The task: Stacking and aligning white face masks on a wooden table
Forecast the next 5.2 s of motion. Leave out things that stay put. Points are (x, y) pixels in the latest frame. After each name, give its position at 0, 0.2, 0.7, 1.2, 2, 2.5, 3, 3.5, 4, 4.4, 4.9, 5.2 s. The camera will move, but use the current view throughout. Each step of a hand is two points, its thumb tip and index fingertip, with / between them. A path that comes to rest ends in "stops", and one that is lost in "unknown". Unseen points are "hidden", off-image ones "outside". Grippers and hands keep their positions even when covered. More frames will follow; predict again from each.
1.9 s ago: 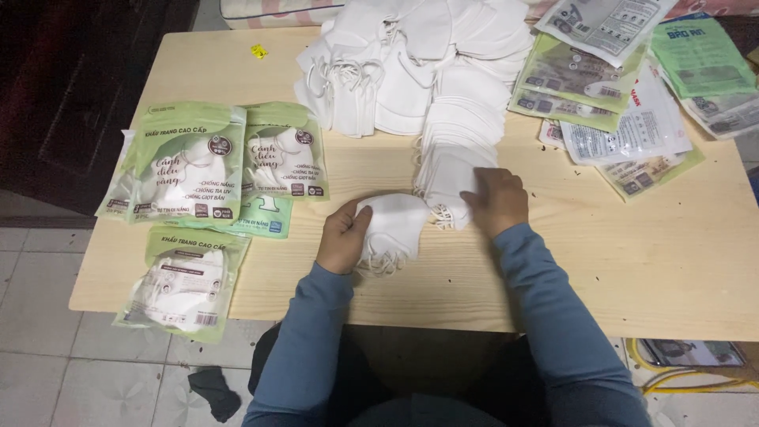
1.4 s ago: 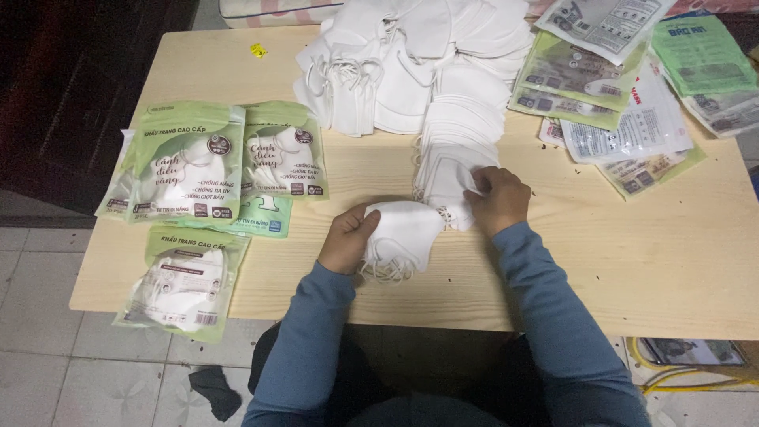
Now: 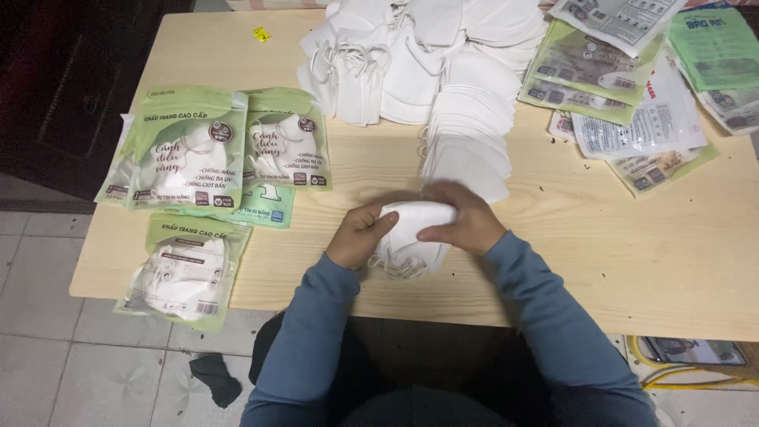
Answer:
stack of white face masks: (413, 232) (414, 222) (412, 227) (398, 218) (415, 231) (415, 231) (412, 230) (404, 225) (416, 227) (417, 228) (415, 230) (410, 225)
white face mask: (470, 168) (470, 168) (466, 170) (471, 184) (419, 229) hidden hidden hidden hidden hidden hidden hidden
white face mask: hidden hidden hidden hidden (464, 168) (464, 168) (462, 173) (464, 192) (423, 223) hidden hidden hidden
white face mask: hidden hidden hidden hidden hidden hidden hidden hidden (466, 162) (466, 162) (462, 168) (482, 166)
left hand: (396, 212)/(403, 207) (403, 217)/(398, 185) (391, 215)/(406, 209) (388, 209)/(395, 203) (395, 210)/(400, 207) (392, 209)/(398, 208) (387, 205)/(395, 205) (384, 201)/(391, 209) (388, 207)/(395, 214) (387, 208)/(393, 209) (393, 207)/(400, 205) (388, 203)/(394, 202)
right hand: (416, 236)/(427, 192) (410, 229)/(421, 207) (473, 189)/(496, 162) (489, 176)/(493, 169) (477, 181)/(503, 143) (477, 181)/(506, 142) (486, 174)/(500, 158) (489, 173)/(493, 166) (445, 204)/(448, 199) (458, 185)/(459, 179) (487, 178)/(499, 163) (518, 154)/(527, 152)

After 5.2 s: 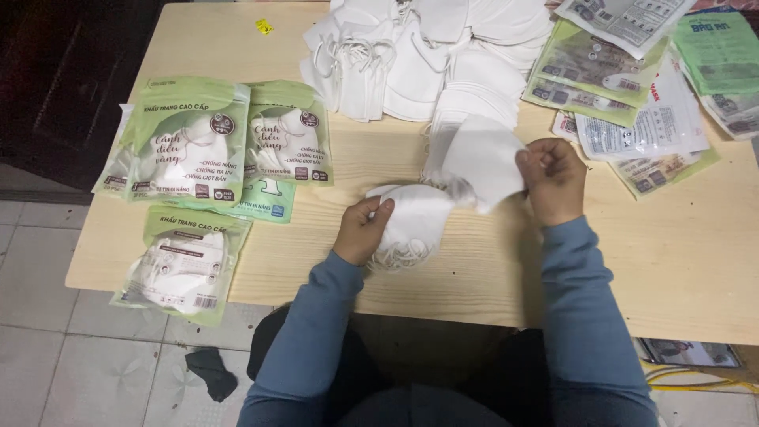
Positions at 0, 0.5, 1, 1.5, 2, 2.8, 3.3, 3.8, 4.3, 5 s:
stack of white face masks: (412, 221) (419, 223) (422, 226) (420, 229) (418, 223) (423, 225) (430, 233) (420, 226) (422, 217) (324, 174)
white face mask: (485, 163) (429, 219) hidden hidden hidden hidden hidden hidden hidden hidden
white face mask: hidden (466, 159) (466, 159) (464, 165) (489, 160) (428, 221) hidden hidden hidden hidden
white face mask: hidden hidden hidden hidden hidden (469, 155) (463, 163) (480, 180) (423, 214) hidden
left hand: (389, 198)/(396, 197) (397, 202)/(403, 200) (398, 204)/(404, 204) (397, 204)/(403, 205) (394, 200)/(400, 200) (399, 201)/(406, 202) (409, 211)/(413, 210) (404, 205)/(404, 203) (393, 197)/(404, 188) (292, 165)/(306, 151)
right hand: (521, 151)/(530, 149) (454, 200)/(456, 195) (478, 172)/(491, 160) (491, 166)/(500, 155) (535, 149)/(535, 145) (463, 186)/(463, 184) (487, 174)/(503, 156) (509, 166)/(513, 161) (450, 194)/(455, 191) (406, 209)/(418, 194)

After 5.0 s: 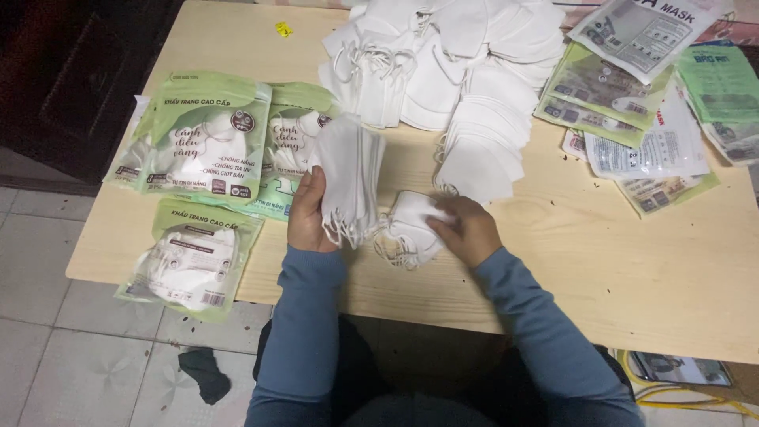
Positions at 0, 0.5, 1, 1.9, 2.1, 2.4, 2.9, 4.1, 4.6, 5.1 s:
stack of white face masks: (347, 178) (345, 186) (391, 200) (421, 213) (413, 204) (417, 211) (435, 231) (440, 228) stops
small bunch of white face masks: (413, 225) (414, 227) (481, 180) (482, 200) (479, 203) (500, 172) (488, 173) hidden hidden hidden
left hand: (318, 167)/(331, 155) (329, 175)/(336, 171) (353, 178)/(363, 170) (392, 193)/(401, 184) (381, 186)/(389, 175) (387, 191)/(395, 180) (415, 209)/(422, 206) (417, 200)/(426, 201) stops
right hand: (423, 217)/(435, 203) (418, 234)/(430, 200) (496, 186)/(500, 150) (492, 204)/(519, 170) (493, 203)/(504, 177) (521, 172)/(535, 147) (519, 177)/(523, 156) (472, 207)/(474, 202) (491, 196)/(494, 189) (472, 205)/(476, 201)

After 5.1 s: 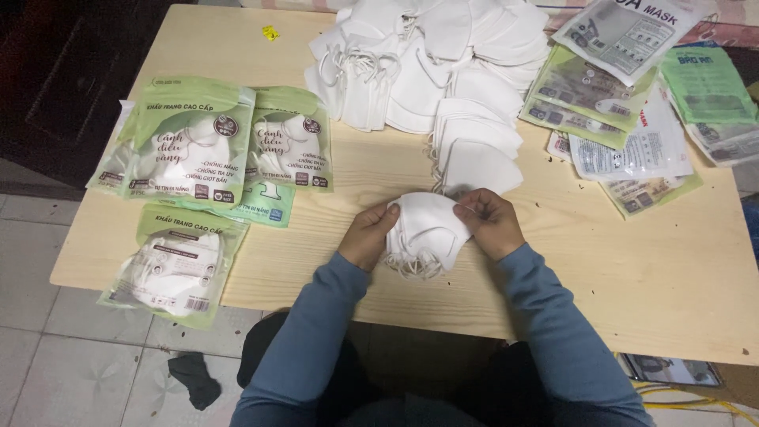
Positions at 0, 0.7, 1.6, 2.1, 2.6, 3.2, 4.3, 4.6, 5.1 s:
white face mask: (480, 167) (480, 167) (480, 167) (480, 167) (476, 174) (475, 174) (433, 228) hidden hidden
left hand: (397, 202)/(409, 203) (398, 210)/(407, 211) (399, 204)/(410, 204) (406, 227)/(419, 218) (405, 227)/(420, 222) (406, 231)/(420, 224) (409, 206)/(414, 210) (405, 214)/(408, 218) (407, 215)/(412, 219)
right hand: (457, 208)/(461, 204) (458, 208)/(460, 200) (452, 216)/(454, 211) (475, 198)/(478, 193) (492, 195)/(516, 162) (488, 199)/(518, 155) (462, 209)/(461, 199) (495, 189)/(508, 172) (496, 193)/(517, 171)

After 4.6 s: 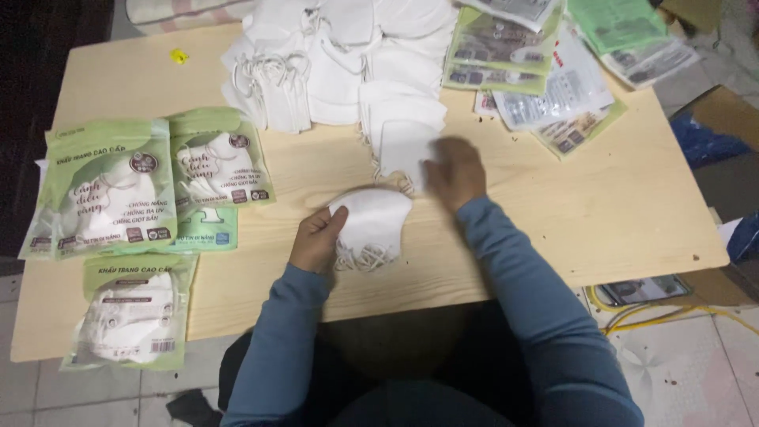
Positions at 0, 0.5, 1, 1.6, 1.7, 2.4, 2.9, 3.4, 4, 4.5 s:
stack of white face masks: (370, 224) (372, 227) (369, 225) (363, 217) (362, 216) (356, 215) (366, 216) (369, 220) (367, 224) (372, 219)
white face mask: (406, 148) (411, 152) (409, 152) (407, 153) (408, 150) (409, 186) (365, 210) hidden hidden hidden
white face mask: hidden hidden hidden hidden hidden hidden (399, 145) (399, 145) (403, 151) (370, 214)
left hand: (344, 207)/(350, 210) (346, 207)/(353, 210) (344, 204)/(344, 200) (328, 202)/(335, 197) (328, 200)/(335, 195) (311, 198)/(318, 193) (317, 194)/(336, 201) (336, 201)/(347, 201) (339, 206)/(350, 204) (339, 201)/(349, 196)
right hand: (426, 162)/(435, 142) (432, 164)/(447, 139) (439, 155)/(450, 138) (444, 149)/(450, 143) (448, 141)/(453, 135) (436, 165)/(433, 159) (408, 185)/(407, 180) (404, 187)/(402, 182) (432, 147)/(438, 141) (397, 187)/(399, 181)

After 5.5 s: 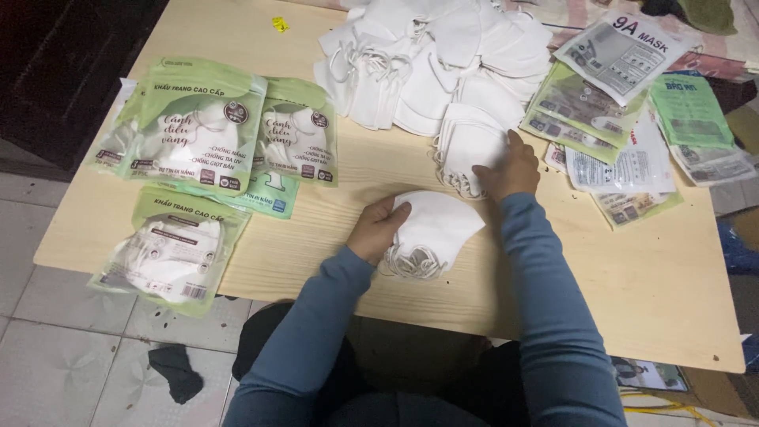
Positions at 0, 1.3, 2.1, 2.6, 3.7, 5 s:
white face mask: (474, 155) (434, 222) hidden hidden hidden hidden
white face mask: hidden (478, 150) (491, 156) (433, 223) hidden hidden
white face mask: hidden hidden hidden (477, 149) (469, 149) (432, 231)
right hand: (478, 168)/(512, 132) (488, 167)/(491, 166) (526, 147)/(536, 142) (455, 208)/(461, 205) (497, 158)/(508, 133) (465, 220)/(466, 218)

